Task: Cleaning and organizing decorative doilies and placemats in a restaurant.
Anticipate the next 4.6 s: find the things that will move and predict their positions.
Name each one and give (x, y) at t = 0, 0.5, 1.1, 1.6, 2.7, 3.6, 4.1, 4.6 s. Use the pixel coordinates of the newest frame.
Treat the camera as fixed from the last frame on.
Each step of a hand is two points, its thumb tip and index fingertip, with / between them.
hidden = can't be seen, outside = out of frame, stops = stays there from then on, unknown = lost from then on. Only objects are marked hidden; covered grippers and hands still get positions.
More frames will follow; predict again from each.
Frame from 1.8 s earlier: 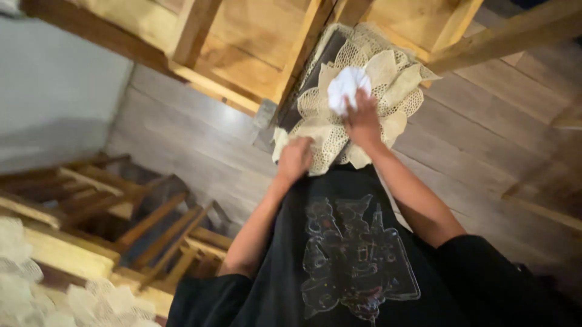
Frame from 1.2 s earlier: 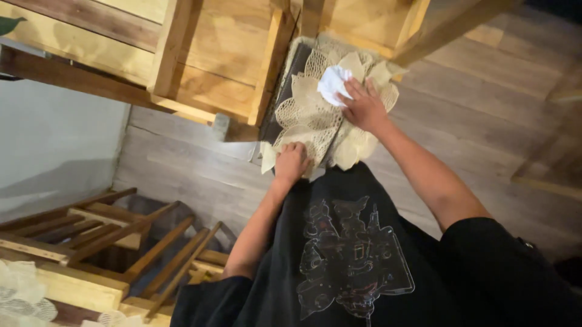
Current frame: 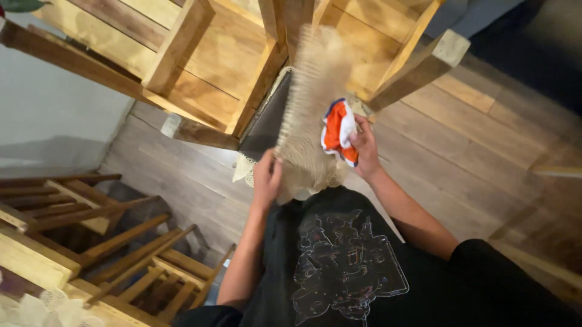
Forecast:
white and orange cleaning cloth: (339, 132) (306, 124) (300, 138) (334, 102) (314, 144) (322, 112) (327, 122) (329, 133)
cream flower-shaped lace doily: (311, 123) (290, 135) (312, 132) (326, 132) (325, 136) (334, 123) (328, 126) (326, 127)
left hand: (284, 162)/(284, 152) (277, 156)/(273, 152) (286, 150)/(285, 151) (293, 153)/(289, 145) (288, 153)/(285, 146) (310, 157)/(293, 133) (297, 162)/(294, 162) (287, 159)/(284, 158)
right hand: (352, 134)/(348, 116) (318, 134)/(321, 117) (306, 164)/(304, 148) (329, 123)/(323, 105) (313, 166)/(304, 142) (315, 129)/(314, 106) (326, 143)/(321, 118) (330, 151)/(317, 138)

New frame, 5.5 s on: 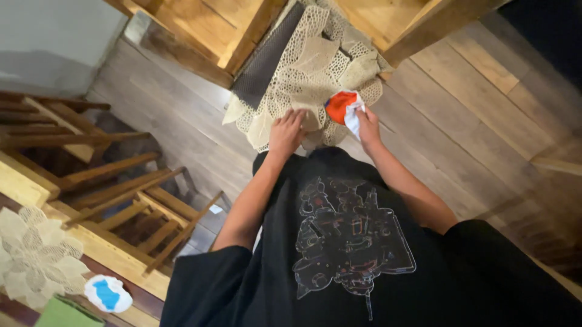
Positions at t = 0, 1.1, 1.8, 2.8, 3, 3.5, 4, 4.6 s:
white and orange cleaning cloth: (346, 111) (399, 70) (304, 78) (322, 84) (343, 75) (329, 107) (336, 94) (307, 114)
cream flower-shaped lace doily: (309, 86) (331, 98) (332, 98) (311, 95) (311, 95) (321, 94) (330, 83) (324, 88)
left hand: (303, 131)/(306, 110) (295, 100)/(300, 106) (274, 98)/(280, 96) (307, 118)/(304, 89) (304, 125)/(308, 90) (310, 117)/(301, 90) (312, 132)/(281, 125) (296, 131)/(287, 107)
right hand: (358, 108)/(351, 107) (409, 77)/(403, 71) (299, 101)/(301, 74) (318, 118)/(310, 97) (333, 100)/(337, 95) (338, 124)/(337, 115) (334, 111)/(329, 87) (306, 133)/(306, 110)

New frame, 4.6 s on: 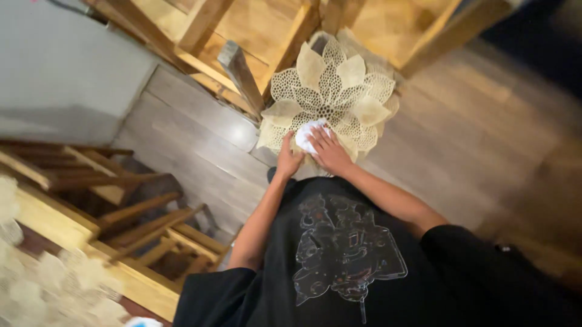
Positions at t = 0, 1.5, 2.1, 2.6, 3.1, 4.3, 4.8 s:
white and orange cleaning cloth: (312, 136) (351, 162) (303, 179) (288, 187) (283, 161) (309, 131) (313, 137)
cream flower-shaped lace doily: (325, 111) (306, 149) (248, 217) (217, 179) (206, 83) (252, 47) (265, 47)
left hand: (303, 154)/(292, 132) (317, 185)/(323, 170) (275, 243)/(277, 237) (240, 239)/(241, 235) (262, 180)/(273, 165) (220, 105)/(233, 86) (271, 135)/(273, 114)
right hand: (312, 154)/(310, 133) (351, 149)/(340, 154) (296, 164)/(276, 158) (281, 179)/(277, 171) (269, 167)/(273, 146) (308, 118)/(307, 109) (313, 125)/(321, 115)

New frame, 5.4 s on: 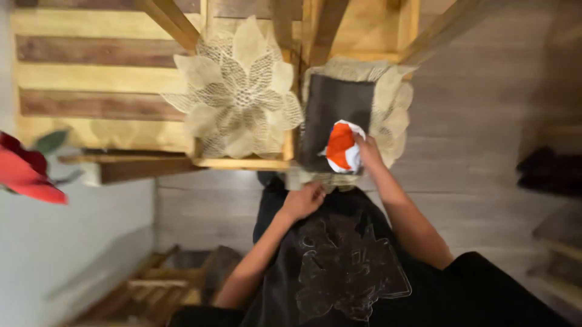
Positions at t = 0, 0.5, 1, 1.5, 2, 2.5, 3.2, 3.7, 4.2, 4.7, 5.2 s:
white and orange cleaning cloth: (344, 146) (367, 148) (370, 152) (370, 122) (309, 134) (271, 143) (291, 147) (315, 165) (319, 164) (325, 135) (369, 107)
dark brown woven placemat: (336, 114) (336, 114) (300, 103) (308, 139) (290, 149) (310, 127) (310, 140) (301, 145) (299, 141) (292, 139) (313, 132)
left hand: (325, 189)/(321, 186) (330, 164)/(327, 133) (307, 131)/(305, 125) (278, 155)/(287, 157) (267, 201)/(270, 184) (285, 175)/(294, 162) (283, 182)/(288, 171) (301, 182)/(300, 178) (300, 180)/(303, 180) (298, 175)/(290, 167) (333, 179)/(338, 153)
right hand: (357, 130)/(351, 132) (384, 136)/(373, 137) (384, 134)/(371, 135) (376, 110)/(370, 116) (317, 134)/(308, 131) (272, 162)/(262, 136) (306, 161)/(279, 154) (332, 175)/(307, 174) (328, 180)/(307, 170) (330, 155)/(313, 141) (381, 105)/(369, 102)

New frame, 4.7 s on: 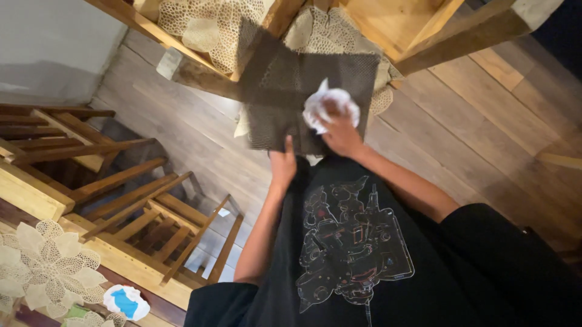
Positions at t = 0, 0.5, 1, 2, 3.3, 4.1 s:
white and orange cleaning cloth: (330, 108) (383, 100) (321, 119) (340, 109) (310, 94) (369, 114)
dark brown woven placemat: (305, 95) (326, 100) (323, 97) (327, 78) (324, 83) (324, 83)
left hand: (289, 137)/(284, 125) (320, 155)/(338, 132) (293, 125)/(275, 111) (306, 127)/(301, 112) (312, 133)/(293, 111) (311, 135)/(309, 113)
right hand: (326, 130)/(316, 109) (395, 103)/(384, 94) (315, 138)/(294, 126) (352, 110)/(344, 108) (318, 120)/(297, 102) (380, 113)/(374, 110)

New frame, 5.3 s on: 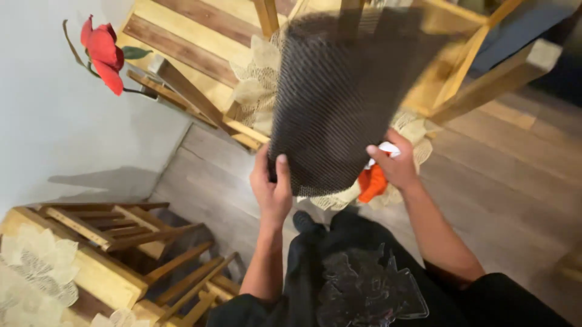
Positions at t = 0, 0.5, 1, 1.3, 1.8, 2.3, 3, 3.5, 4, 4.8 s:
white and orange cleaning cloth: (376, 174) (382, 140) (360, 143) (365, 154) (346, 130) (333, 126) (338, 147) (364, 143) (404, 137) (366, 160)
dark brown woven placemat: (341, 102) (332, 68) (318, 88) (254, 83) stops
cream flower-shaped lace doily: (400, 145) (400, 145) (400, 145) (400, 145) (400, 145) (400, 145) (400, 145) (319, 112) (365, 110) (361, 118)
left hand: (285, 158)/(278, 142) (290, 122)/(277, 101) (293, 129)/(282, 114) (305, 171)/(294, 168) (325, 199)/(312, 199) (328, 198)/(321, 187) (317, 166)/(302, 154) (303, 164)/(299, 161) (347, 178)/(343, 161) (318, 160)/(321, 147)
right hand: (370, 148)/(369, 135) (379, 107)/(377, 100) (354, 115)/(356, 115) (368, 139)/(373, 129) (346, 152)/(347, 131) (327, 151)/(317, 129) (342, 159)/(340, 152) (377, 136)/(369, 133) (424, 136)/(414, 123) (370, 156)/(371, 154)

